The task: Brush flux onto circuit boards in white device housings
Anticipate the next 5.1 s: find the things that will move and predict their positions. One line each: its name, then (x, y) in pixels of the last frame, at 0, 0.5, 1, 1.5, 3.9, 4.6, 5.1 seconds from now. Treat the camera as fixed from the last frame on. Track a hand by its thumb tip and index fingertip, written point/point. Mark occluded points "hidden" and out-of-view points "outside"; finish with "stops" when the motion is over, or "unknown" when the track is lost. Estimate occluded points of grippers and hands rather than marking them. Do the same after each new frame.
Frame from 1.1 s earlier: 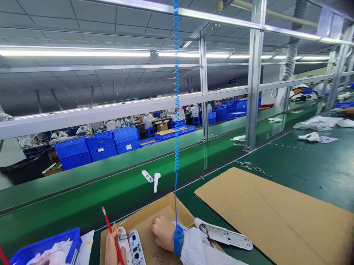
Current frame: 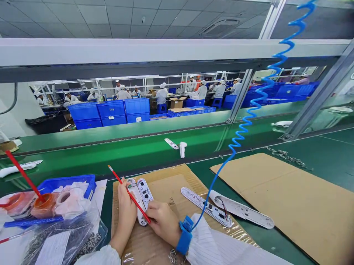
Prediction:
red-handled flux brush: (129, 194) (129, 194) (131, 194) (121, 198) (120, 199) (118, 197) (117, 195)
white device housing with circuit board: (142, 200) (140, 199) (143, 202) (135, 193) (152, 156) stops
white device housing with circuit board: (226, 209) (226, 209) (226, 209) (226, 209) (143, 204) (139, 183) (139, 187)
left hand: (130, 190)/(131, 184) (130, 193)/(132, 185) (131, 193)/(133, 184) (122, 187)/(122, 183) (133, 188)/(128, 186) unknown
right hand: (146, 216)/(146, 223) (149, 218)/(143, 223) (144, 220)/(146, 208) (142, 190)/(144, 192) (131, 176)/(135, 177) (161, 182)/(153, 181) (171, 199)/(168, 205)

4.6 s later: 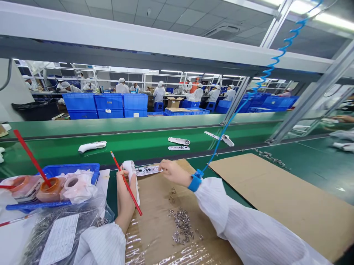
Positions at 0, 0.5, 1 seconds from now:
right hand: (166, 174)/(158, 172) (175, 188)/(171, 194) (160, 185)/(157, 189)

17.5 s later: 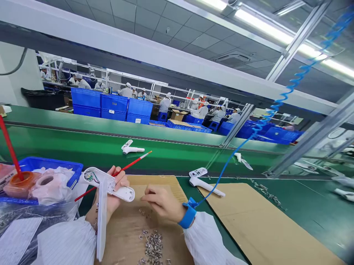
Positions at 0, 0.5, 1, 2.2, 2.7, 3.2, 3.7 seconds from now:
red-handled flux brush: (114, 175) (108, 170) (106, 173) (117, 178) (119, 181) (118, 182) (121, 184)
white device housing with circuit board: (105, 195) (97, 192) (98, 192) (106, 199) (107, 202) (109, 201) (113, 204)
small metal spring contact: hidden hidden hidden (154, 185) (136, 209) (137, 213) (140, 218)
left hand: (116, 169)/(116, 173) (109, 164)/(107, 166) (111, 166)/(110, 167) (120, 171)/(118, 175) (121, 169)/(120, 176) (124, 174)/(121, 178) (128, 175)/(126, 181)
right hand: (150, 200)/(140, 203) (136, 205)/(133, 207) (135, 212)/(136, 207) (156, 183)/(152, 186) (145, 206)/(136, 214) (147, 213)/(136, 218) (138, 223)/(139, 218)

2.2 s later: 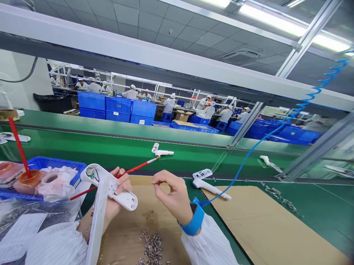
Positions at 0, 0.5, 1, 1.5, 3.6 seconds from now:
white device housing with circuit board: (105, 197) (105, 200) (107, 198) (110, 201) (172, 139)
small metal spring contact: (152, 184) (133, 207) (133, 211) (137, 216) hidden
left hand: (120, 170)/(117, 174) (120, 168)/(119, 175) (123, 173)/(119, 177) (127, 175)/(124, 180) unknown
right hand: (155, 183)/(150, 185) (142, 205)/(132, 211) (143, 211)/(132, 216) (134, 220)/(136, 216) (176, 131)/(173, 130)

